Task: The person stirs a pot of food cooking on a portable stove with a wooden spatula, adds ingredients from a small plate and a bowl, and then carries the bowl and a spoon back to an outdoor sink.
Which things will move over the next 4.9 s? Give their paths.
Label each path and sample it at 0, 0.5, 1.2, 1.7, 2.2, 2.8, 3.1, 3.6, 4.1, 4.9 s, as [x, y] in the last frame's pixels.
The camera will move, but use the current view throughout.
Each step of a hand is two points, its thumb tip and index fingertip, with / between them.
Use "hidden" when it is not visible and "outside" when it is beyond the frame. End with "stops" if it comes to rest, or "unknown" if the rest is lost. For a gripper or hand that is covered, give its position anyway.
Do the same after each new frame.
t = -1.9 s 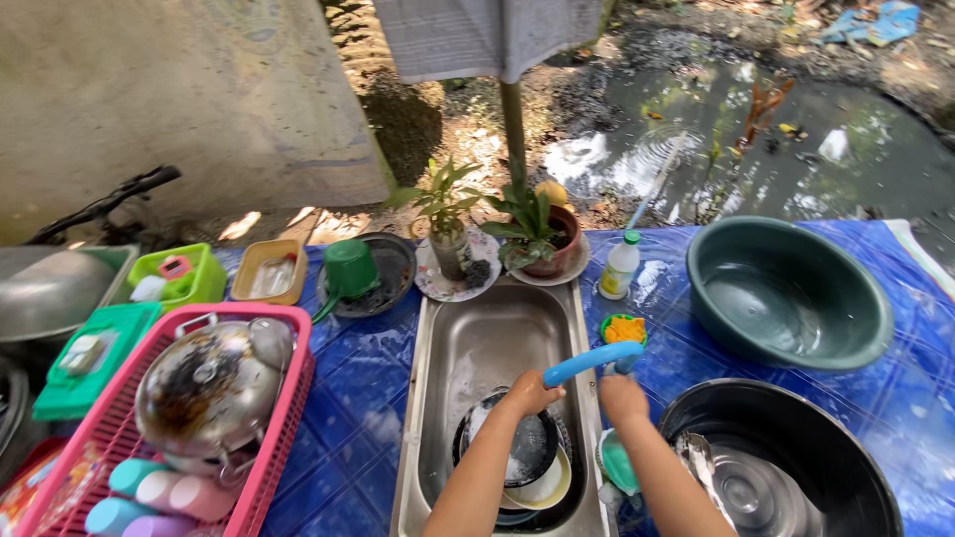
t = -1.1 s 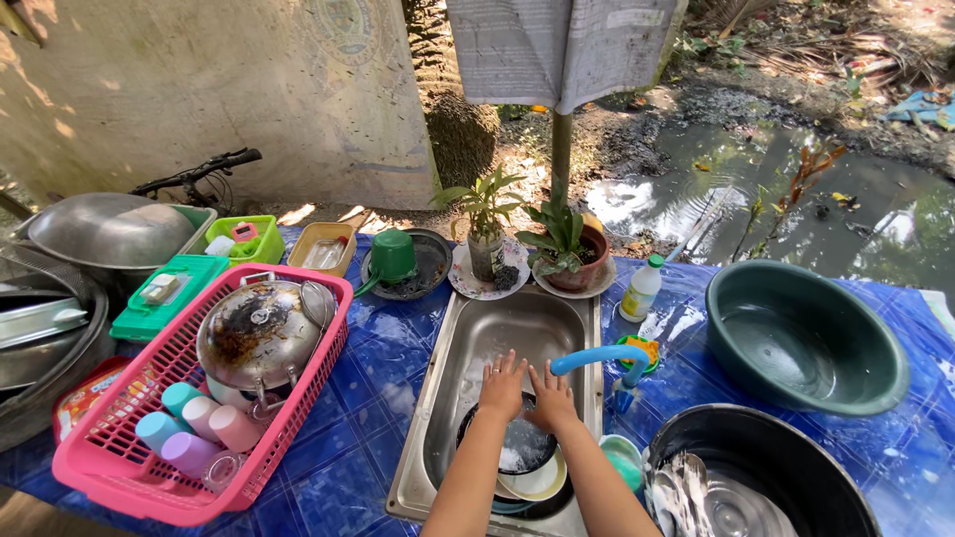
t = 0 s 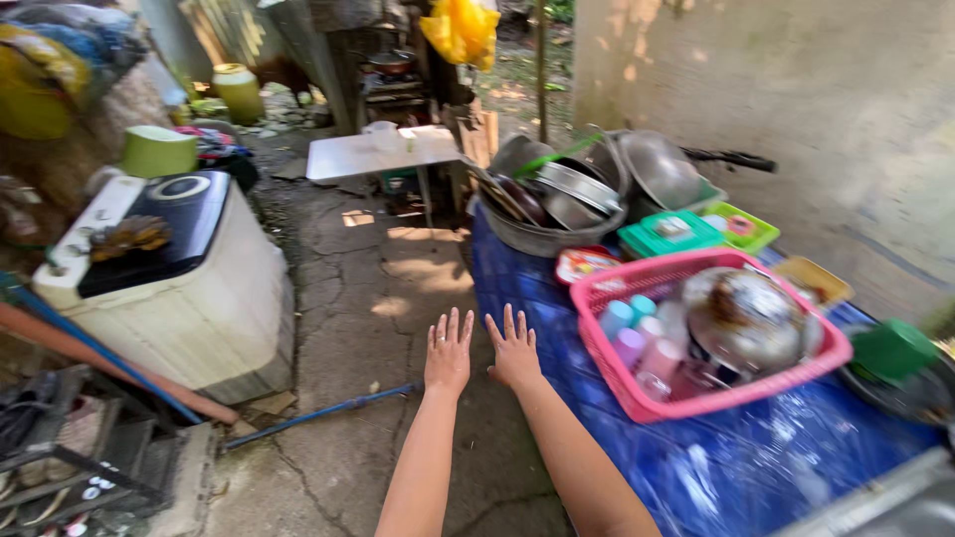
wooden spatula: hidden hidden hidden hidden hidden hidden hidden hidden [373, 42] [395, 41]
left hand: [460, 345]/[469, 311] [341, 293]/[346, 261] [247, 230]/[248, 203] [246, 175]/[247, 154] [238, 142]/[238, 123] [289, 106]/[294, 93] [301, 87]/[307, 74] [327, 75]/[333, 64] [359, 47]/[364, 43] [405, 48]/[409, 45]
right hand: [490, 372]/[489, 313] [395, 301]/[385, 254] [280, 239]/[263, 200] [272, 181]/[262, 151] [268, 147]/[265, 123] [300, 120]/[304, 101] [316, 104]/[323, 86] [347, 80]/[353, 74] [375, 69]/[382, 69] [394, 67]/[403, 67]

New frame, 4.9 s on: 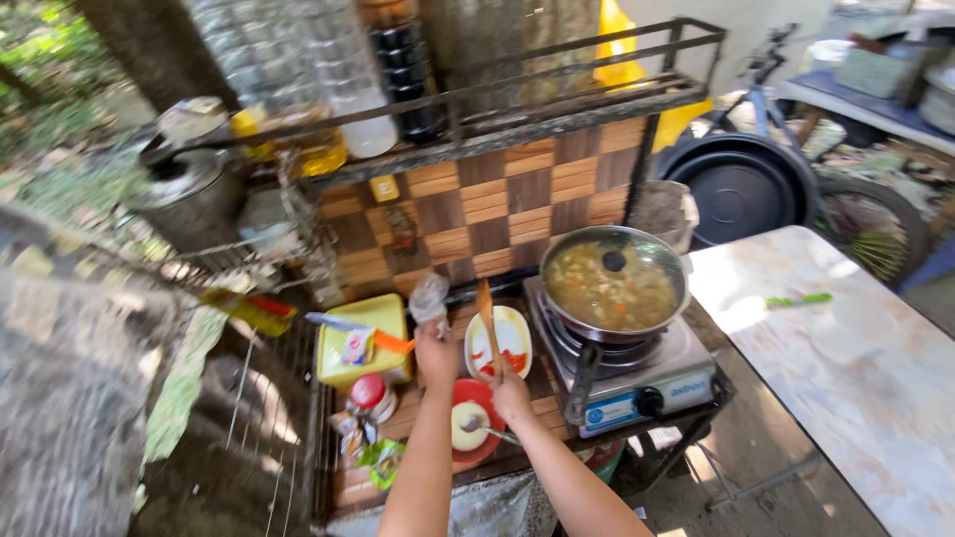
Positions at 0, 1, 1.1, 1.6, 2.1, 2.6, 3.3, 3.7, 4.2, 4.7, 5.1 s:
wooden spatula: [489, 325] [734, 278] [743, 277] [844, 296] outside outside [766, 275] [709, 285] [654, 295] [624, 283] [646, 282]
glass pan lid with black knob: [613, 276] [600, 294] [602, 295] [703, 311] [851, 454] [899, 475] [952, 444] stops
left hand: [446, 330]/[438, 319] [609, 286]/[596, 268] [609, 285]/[595, 270] [713, 305]/[708, 284] [861, 455]/[858, 435] [896, 482]/[902, 460] [662, 357]/[646, 343] [550, 354]/[538, 354] [558, 359]/[555, 363] [553, 362]/[551, 366] [545, 367]/[543, 373]
right hand: [495, 372]/[498, 350] [732, 336]/[717, 314] [742, 336]/[728, 314] [822, 378]/[824, 344] outside outside [807, 313]/[785, 302] [683, 250]/[680, 255] [672, 293]/[671, 290] [631, 294]/[631, 288] [644, 290]/[644, 284]

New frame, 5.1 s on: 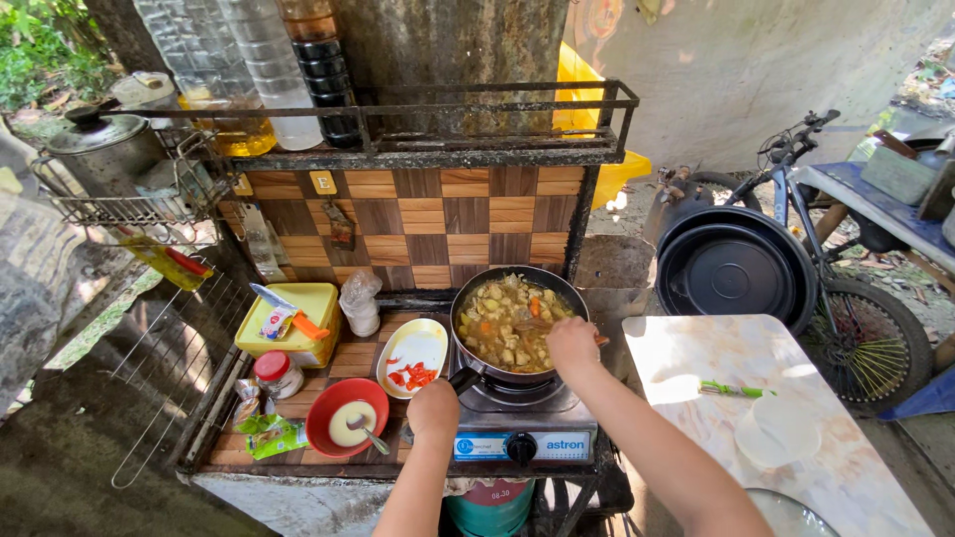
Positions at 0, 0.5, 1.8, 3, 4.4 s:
wooden spatula: [555, 334] [541, 356] [508, 279] [561, 342] [560, 298]
right hand: [563, 341]/[567, 336] [562, 332]/[566, 333] [523, 271]/[530, 279] [576, 335]/[581, 330] [580, 305]/[583, 306]

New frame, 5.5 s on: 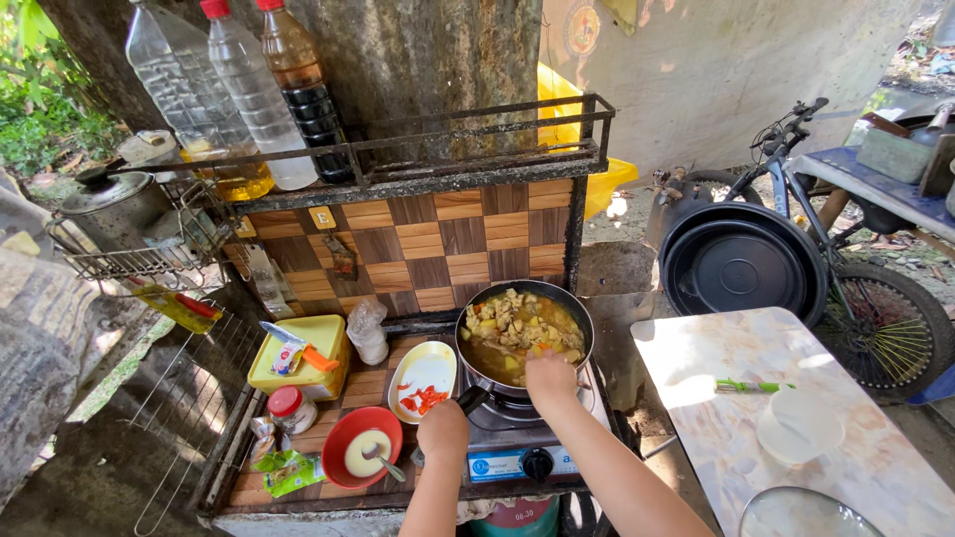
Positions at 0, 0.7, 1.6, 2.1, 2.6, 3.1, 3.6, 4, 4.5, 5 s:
wooden spatula: [515, 354] [547, 305] [517, 336] [558, 349] [561, 339] [546, 357] [534, 321] [495, 351] [573, 323] [548, 320]
left hand: [451, 413]/[452, 419] [451, 419]/[450, 423] [445, 425]/[444, 427] [431, 440]/[432, 442] [431, 437]/[433, 441] [435, 437]/[436, 442] [433, 439]/[434, 443] [432, 439]/[433, 444] [442, 404]/[433, 406] [446, 435]/[443, 431]
right hand: [532, 362]/[538, 366] [571, 314]/[571, 320] [540, 333]/[543, 326] [574, 338]/[582, 333] [584, 339]/[585, 335] [543, 369]/[552, 369] [573, 323]/[576, 325] [515, 356]/[519, 349] [585, 317]/[588, 316] [556, 312]/[559, 311]

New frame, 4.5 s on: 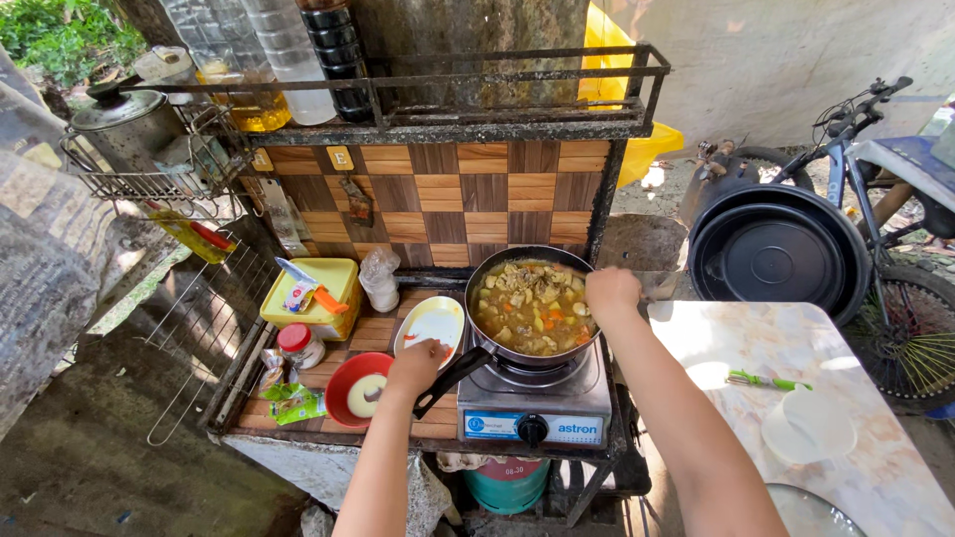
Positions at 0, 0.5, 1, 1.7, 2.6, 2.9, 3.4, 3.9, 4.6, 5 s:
wooden spatula: [588, 291] [564, 284] [577, 281] [580, 322] [581, 274] [535, 267] [527, 302] [499, 301] [577, 266] [566, 270]
left hand: [447, 348]/[439, 349] [447, 378]/[445, 374] [458, 377]/[446, 373] [450, 363]/[448, 366] stops
right hand: [602, 286]/[604, 287] [573, 278]/[576, 277] [614, 281]/[615, 288] [600, 330]/[604, 324] [609, 281]/[607, 288] [558, 278]/[561, 277] [559, 296]/[562, 299] [517, 323]/[519, 324] [594, 277]/[594, 281] [583, 274]/[584, 277]

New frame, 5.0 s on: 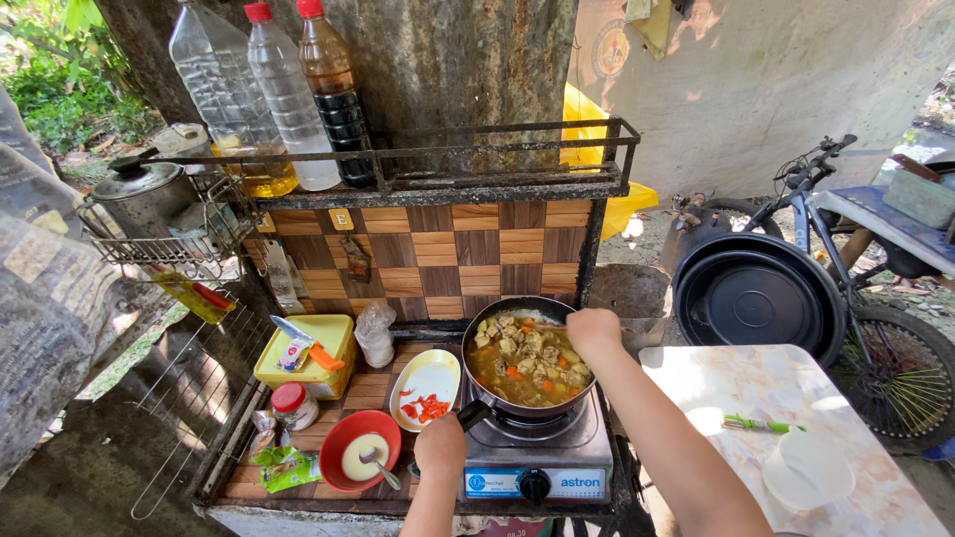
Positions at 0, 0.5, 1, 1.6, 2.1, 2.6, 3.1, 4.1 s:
wooden spatula: [564, 328] [543, 326] [597, 354] [585, 347] [549, 349] [572, 339] [566, 347] [580, 372]
right hand: [582, 331]/[583, 334] [550, 335]/[556, 335] [608, 356]/[612, 355] [593, 351]/[599, 353] [563, 354]/[567, 353] [585, 343]/[587, 343] [606, 402]/[602, 374] [596, 377]/[593, 373]

